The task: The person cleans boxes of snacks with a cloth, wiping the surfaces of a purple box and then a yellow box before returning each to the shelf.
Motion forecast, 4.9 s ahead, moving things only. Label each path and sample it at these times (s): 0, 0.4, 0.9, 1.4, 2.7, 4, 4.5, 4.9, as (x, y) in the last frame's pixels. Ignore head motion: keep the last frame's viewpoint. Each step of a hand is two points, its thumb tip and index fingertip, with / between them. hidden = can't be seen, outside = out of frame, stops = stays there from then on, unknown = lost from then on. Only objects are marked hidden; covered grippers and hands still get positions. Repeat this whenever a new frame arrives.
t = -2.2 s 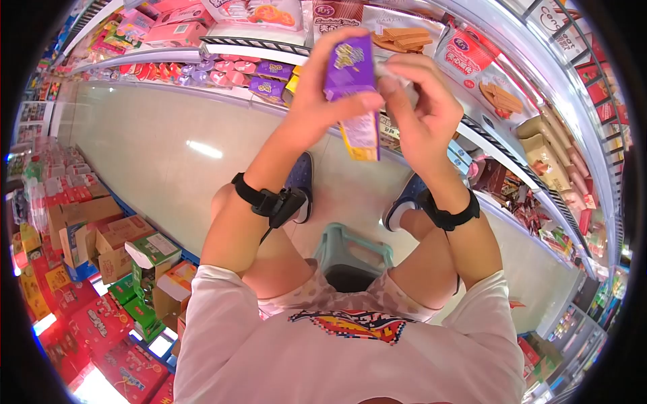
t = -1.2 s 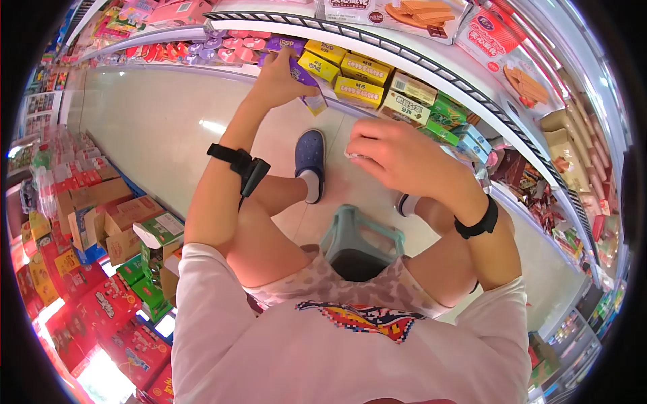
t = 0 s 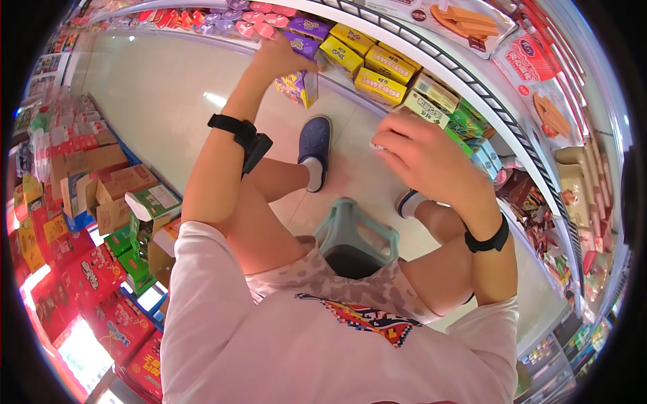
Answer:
purple snack box: (298, 84) (264, 32) (307, 13) (319, 20) (315, 9) stops
white cleaning cloth: (377, 146) (362, 147) (351, 158) (344, 157) (345, 148) (359, 162) (411, 86) (362, 109)
left hand: (313, 69)/(280, 42) (251, 27)/(230, 27) (297, 17)/(252, 9) (307, 16)/(250, 1) (281, 31)/(265, 42) (357, 56)/(358, 56) (394, 50)/(405, 71) (376, 47)/(364, 70)
right hand: (390, 156)/(386, 147) (380, 161)/(377, 150) (358, 159)/(355, 150) (360, 160)/(358, 150) (354, 153)/(352, 141) (355, 128)/(380, 126) (378, 85)/(388, 65) (378, 70)/(357, 71)

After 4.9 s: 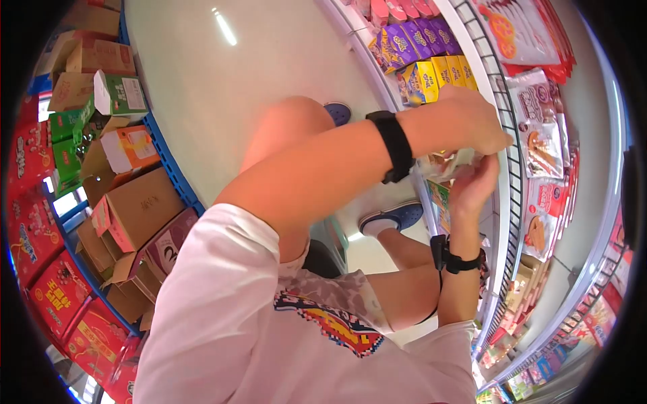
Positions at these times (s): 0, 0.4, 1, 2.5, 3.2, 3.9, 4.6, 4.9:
white cleaning cloth: (457, 162) (451, 105) (470, 107) hidden (486, 140) (482, 138) (483, 135) (487, 136)
left hand: (510, 143)/(476, 135) (512, 179)/(502, 175) (549, 145)/(551, 153) unknown
right hand: (491, 149)/(473, 133) (424, 83)/(427, 73) (439, 36)/(451, 27) (462, 67)/(474, 59) (458, 70)/(470, 60) (466, 100)/(474, 81) (467, 120)/(475, 100) (469, 130)/(477, 109)

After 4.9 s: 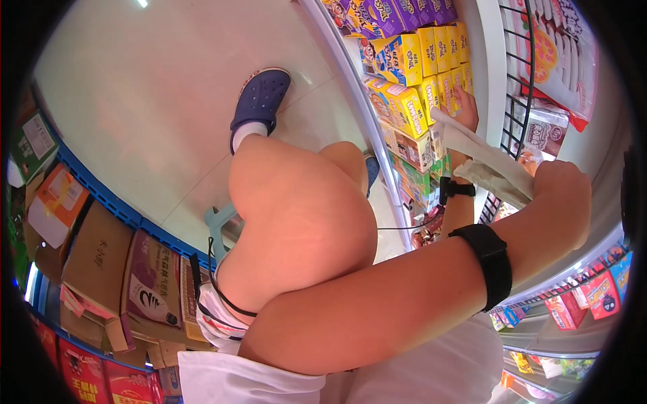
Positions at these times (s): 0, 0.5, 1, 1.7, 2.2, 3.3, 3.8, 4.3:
white cleaning cloth: (487, 162) (483, 161) (476, 160) (484, 160) (507, 242) (521, 232) (536, 253) (534, 239)
yellow animal biscuit box: (458, 84) (457, 95) (462, 109) (446, 152) (472, 342) (511, 244) (515, 215) (519, 219)
left hand: (562, 226)/(562, 213) (557, 219)/(556, 207) (557, 209)/(552, 199) (575, 242)/(566, 228) (540, 260)/(522, 227) (546, 264)/(563, 216) (501, 243)/(541, 215) (509, 235)/(555, 223)
right hand: (454, 123)/(469, 103) (452, 138)/(467, 121) (448, 152)/(463, 136) (450, 193)/(467, 183) (464, 347)/(496, 336) (523, 230)/(530, 223) (530, 256)/(537, 251) (526, 240)/(535, 242)

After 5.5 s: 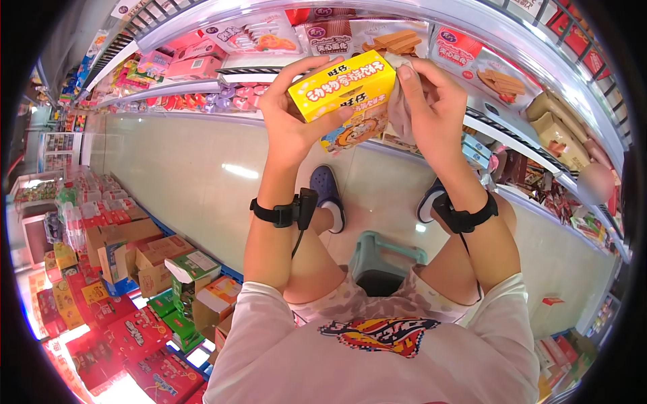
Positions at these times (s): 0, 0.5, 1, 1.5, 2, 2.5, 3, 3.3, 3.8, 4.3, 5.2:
white cleaning cloth: (400, 101) (378, 87) (326, 86) (337, 105) (329, 120) (349, 143) (347, 95) (352, 129) (351, 80) (361, 81) (333, 113)
yellow animal biscuit box: (344, 99) (329, 108) (288, 98) (319, 121) (300, 98) (309, 95) (293, 93) (268, 95) (330, 119) (333, 116) (312, 86)
left hand: (351, 110)/(328, 58) (297, 90)/(313, 53) (218, 85)/(243, 60) (276, 76)/(298, 66) (239, 73)/(264, 56) (226, 80)/(268, 54) (224, 80)/(270, 49) (215, 83)/(253, 55) (335, 93)/(318, 58) (348, 110)/(329, 58) (277, 90)/(294, 38)
right hand: (401, 76)/(396, 74) (362, 114)/(361, 54) (350, 149)/(329, 97) (338, 165)/(336, 75) (341, 153)/(322, 88) (340, 151)/(331, 75) (344, 108)/(340, 74) (356, 115)/(351, 110) (361, 98)/(351, 70) (359, 106)/(352, 71) (335, 163)/(312, 113)

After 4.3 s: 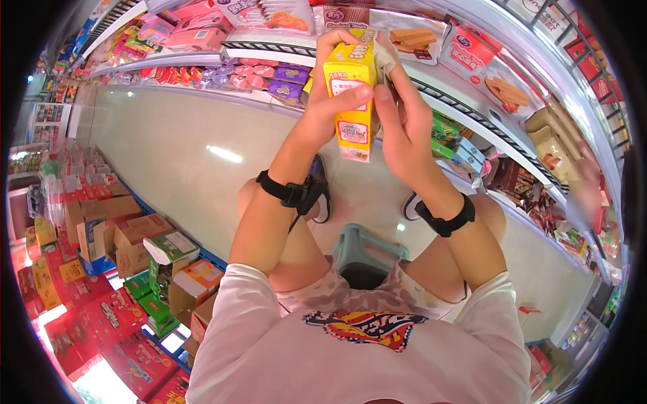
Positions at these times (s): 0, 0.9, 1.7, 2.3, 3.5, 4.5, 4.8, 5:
white cleaning cloth: (383, 66) (357, 90) (338, 90) (329, 94) (325, 100) (373, 83) (352, 82) (349, 80)
yellow animal biscuit box: (351, 96) (336, 61) (293, 62) (292, 70) (293, 75) (346, 78) (325, 63) (325, 70)
left hand: (370, 91)/(354, 39) (303, 57)/(323, 13) (241, 53)/(276, 19) (234, 53)/(280, 22) (226, 56)/(269, 26) (356, 60)/(362, 48) (326, 49)/(326, 34) (309, 47)/(318, 34)
right hand: (379, 89)/(375, 55) (353, 141)/(334, 88) (319, 169)/(310, 92) (325, 150)/(318, 83) (310, 152)/(311, 89) (373, 67)/(394, 31) (358, 71)/(373, 29) (352, 74)/(355, 37)

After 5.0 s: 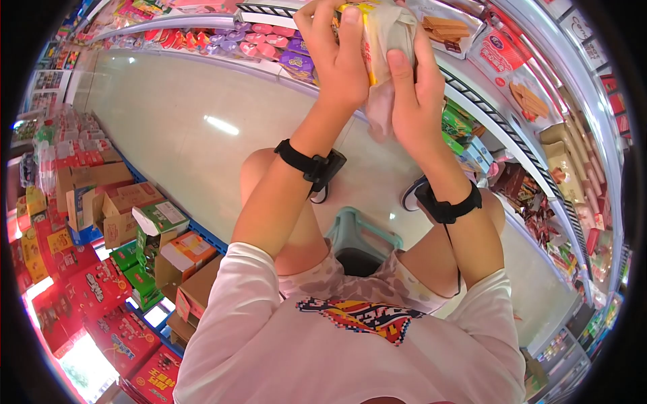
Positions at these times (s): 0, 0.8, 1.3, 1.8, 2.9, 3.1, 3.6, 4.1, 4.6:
white cleaning cloth: (388, 56) (359, 43) (330, 80) (395, 51) (415, 64) (470, 55) (418, 50) (413, 48) (417, 52)
yellow animal biscuit box: (362, 40) (350, 24) (282, 27) (352, 18) (328, 4) (374, 22) (412, 32) (410, 30) (405, 23)
left hand: (350, 13)/(360, 2) (357, 17)/(340, 5) (236, 6)/outside outside (273, 5)/outside (323, 8)/outside outside (331, 1)/outside outside
right hand: (395, 49)/(400, 13) (378, 68)/(356, 29) (352, 117)/(333, 94) (380, 85)/(366, 56) (460, 53)/(455, 32) (501, 57)/(503, 36) (394, 71)/(379, 31) (380, 78)/(365, 36) (384, 80)/(373, 36)

